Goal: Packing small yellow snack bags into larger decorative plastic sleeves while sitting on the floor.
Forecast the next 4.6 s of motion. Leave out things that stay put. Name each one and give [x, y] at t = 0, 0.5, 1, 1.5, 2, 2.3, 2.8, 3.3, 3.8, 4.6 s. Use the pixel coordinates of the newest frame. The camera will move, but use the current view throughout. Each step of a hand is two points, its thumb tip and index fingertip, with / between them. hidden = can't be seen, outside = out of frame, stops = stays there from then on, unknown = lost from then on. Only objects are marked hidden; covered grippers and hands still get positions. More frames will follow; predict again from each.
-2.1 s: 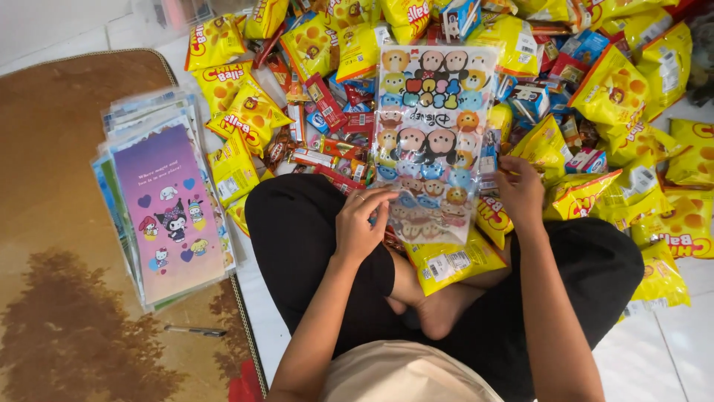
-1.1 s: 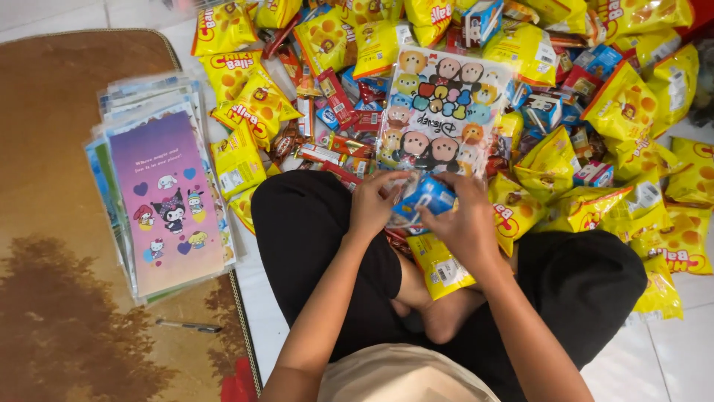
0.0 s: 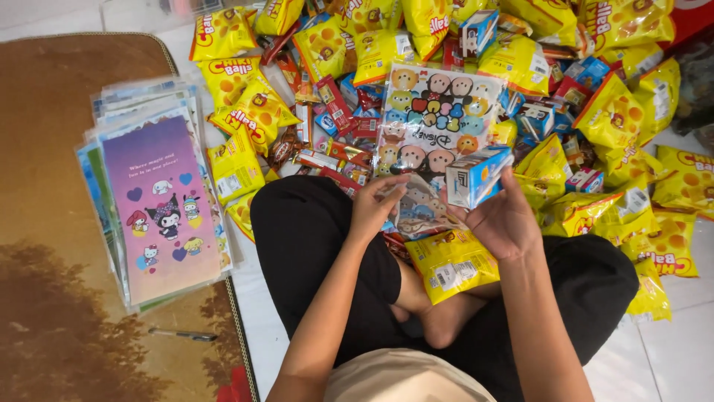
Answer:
Disney Tsum Tsum plastic sleeve: [435, 140] [427, 137] [420, 134] [423, 139] [393, 144] [395, 142] [399, 144] [401, 148] [406, 153] [408, 150]
small blue milk carton: [477, 176] [431, 189] [423, 201] [428, 215] [418, 208] [415, 212] [432, 209] [446, 207] [441, 215] [453, 218]
left hand: [404, 189]/[407, 177] [392, 198]/[405, 178] [390, 198]/[402, 180] [393, 203]/[407, 181] [387, 204]/[402, 176] [387, 205]/[406, 177] [386, 207]/[403, 185] [387, 199]/[406, 178] [425, 236]/[430, 206] [415, 210]/[421, 211]
right hand: [513, 161]/[472, 167] [437, 192]/[445, 169] [432, 212]/[432, 188] [460, 206]/[460, 182] [480, 209]/[473, 187] [442, 214]/[430, 214] [415, 237]/[420, 216] [462, 217]/[465, 200] [449, 227]/[454, 206] [459, 231]/[464, 211]

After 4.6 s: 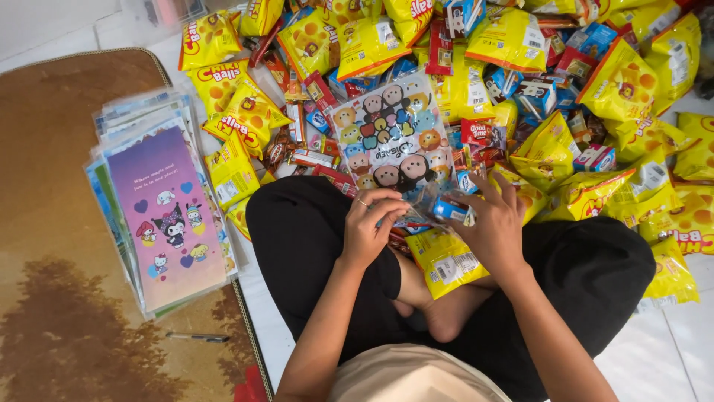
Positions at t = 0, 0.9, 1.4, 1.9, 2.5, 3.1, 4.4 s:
orange snack packet: hidden hidden hidden [507, 188] [437, 213] hidden hidden
red Good Time cookie packet: [476, 133] [476, 133] [476, 133] [476, 133] [476, 133] [477, 134] [464, 190]
left hand: [403, 205]/[409, 205] [396, 209]/[416, 214] [404, 209]/[414, 218] [389, 210]/[411, 199] [392, 218]/[419, 203] stops
right hand: [455, 222]/[459, 201] [473, 170]/[474, 157] [448, 169]/[458, 167] [553, 179]/[560, 187] [453, 213]/[459, 217] [482, 157]/[489, 136] [451, 195]/[477, 176]

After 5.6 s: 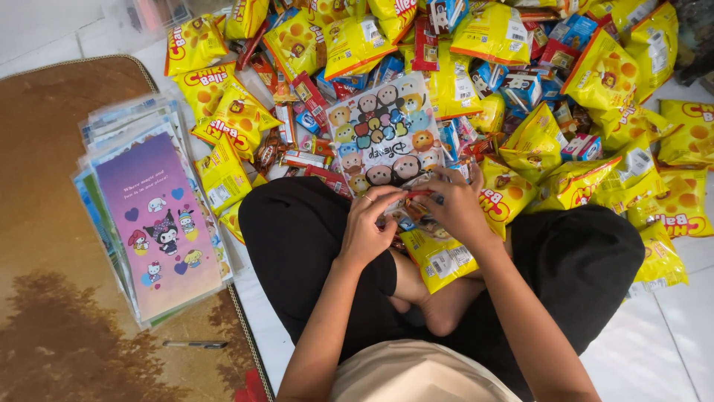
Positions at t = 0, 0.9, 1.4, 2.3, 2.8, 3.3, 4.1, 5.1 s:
Disney Tsum Tsum plastic sleeve: [386, 143] [389, 143] [387, 145] [383, 147] [382, 149] [383, 150] [386, 156] [388, 158]
red Good Time cookie packet: [422, 199] [415, 202] [422, 193] [418, 190] stops
brown chocolate snack packet: [267, 152] [267, 152] [267, 152] [267, 152] [267, 152] [267, 152] hidden [377, 173]
left hand: [389, 215]/[408, 192] [392, 213]/[411, 188] [391, 215]/[408, 191] [389, 213]/[409, 194] [388, 214]/[406, 197] [390, 216]/[409, 199] [279, 152]/[266, 143] [382, 157]/[371, 154]
right hand: [414, 200]/[417, 193] [416, 201]/[421, 191] [460, 211]/[456, 193] [455, 213]/[453, 202] [453, 213]/[453, 204] [454, 212]/[453, 204] [454, 214]/[456, 202] [449, 219]/[451, 207]

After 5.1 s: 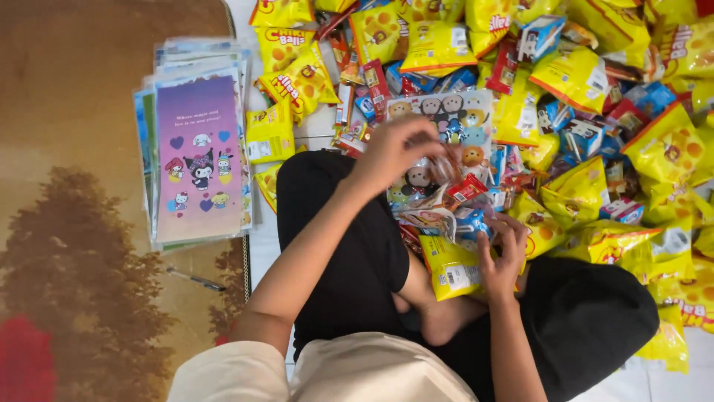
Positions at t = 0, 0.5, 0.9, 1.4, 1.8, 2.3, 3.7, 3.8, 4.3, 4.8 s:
small blue milk carton: [472, 223] [480, 228] [474, 221] [477, 221] [482, 219] [482, 217] [479, 212] [478, 208] [475, 219] [476, 218]
brown chocolate snack packet: [443, 160] [486, 212] hidden hidden hidden hidden hidden hidden hidden hidden
white and orange wafer bar: [345, 104] [345, 104] [345, 104] [347, 100] hidden hidden [348, 68] [348, 61] hidden hidden
left hand: [448, 148]/[437, 143] [486, 197]/[481, 194] [455, 214]/[450, 206] [337, 103]/[347, 97] [364, 93]/[368, 61] [377, 101]/[379, 76] [373, 87]/[372, 88] [375, 76]/[371, 75] [491, 213]/[496, 197] [462, 207]/[458, 209]
right hand: [483, 231]/[487, 221] [481, 231]/[488, 219] [484, 229]/[488, 219] [489, 231]/[494, 218] [492, 225]/[501, 215] [493, 225]/[504, 215] [492, 225]/[500, 214] stops

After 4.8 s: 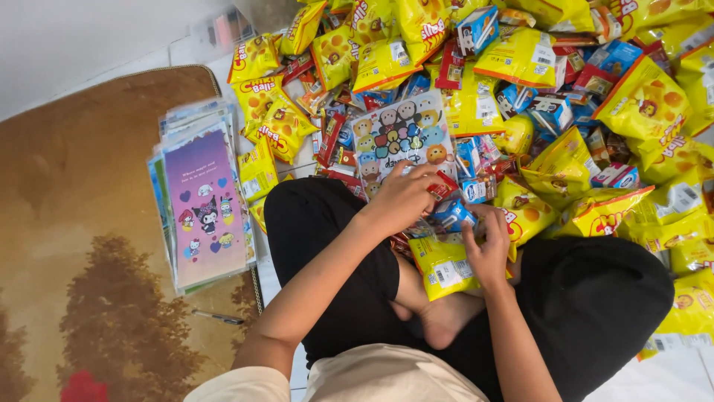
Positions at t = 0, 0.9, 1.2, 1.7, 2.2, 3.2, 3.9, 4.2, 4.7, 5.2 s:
Disney Tsum Tsum plastic sleeve: [406, 153] [411, 155] [416, 181] [400, 173] [424, 117] [452, 138] [429, 126] [432, 126] [407, 123] [423, 115]
small blue milk carton: [452, 216] [466, 197] [423, 199] hidden hidden hidden hidden hidden hidden hidden
red Good Time cookie packet: [443, 185] [432, 181] [397, 194] hidden hidden hidden hidden hidden hidden hidden
left hand: [432, 207]/[428, 210] [373, 194]/[374, 194] [353, 193]/[355, 193] [317, 116]/[320, 122] [417, 206]/[395, 174] [425, 212]/[413, 169] [424, 207]/[401, 161] [427, 211]/[412, 165] [417, 192]/[392, 154] [406, 192]/[394, 160]
right hand: [468, 222]/[469, 208] [516, 194]/[528, 200] [524, 192]/[536, 209] [574, 93]/[611, 95] [444, 195]/[475, 177] [484, 234]/[456, 208] [490, 203]/[436, 189] [498, 198]/[444, 192] [464, 212]/[444, 216] [489, 214]/[474, 191]

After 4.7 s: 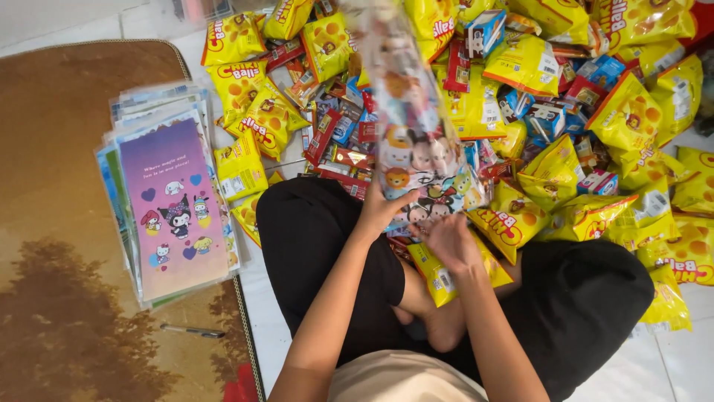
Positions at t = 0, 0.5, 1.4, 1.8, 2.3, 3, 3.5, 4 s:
Disney Tsum Tsum plastic sleeve: [413, 123] [430, 115] [468, 113] [485, 109] [495, 115] [453, 123] [453, 117] [423, 134]
left hand: [423, 195]/[395, 155] [412, 195]/[398, 161] [409, 179]/[404, 170] [407, 178]/[404, 170] [404, 182]/[410, 173] [427, 204]/[421, 188] [436, 203]/[420, 185] [410, 190]/[417, 197]
right hand: [469, 216]/[448, 220] [493, 218]/[473, 194] [455, 215]/[471, 194] [464, 210]/[483, 176] [479, 211]/[483, 180] [452, 216]/[473, 196] [451, 196]/[468, 186] [447, 204]/[461, 191]

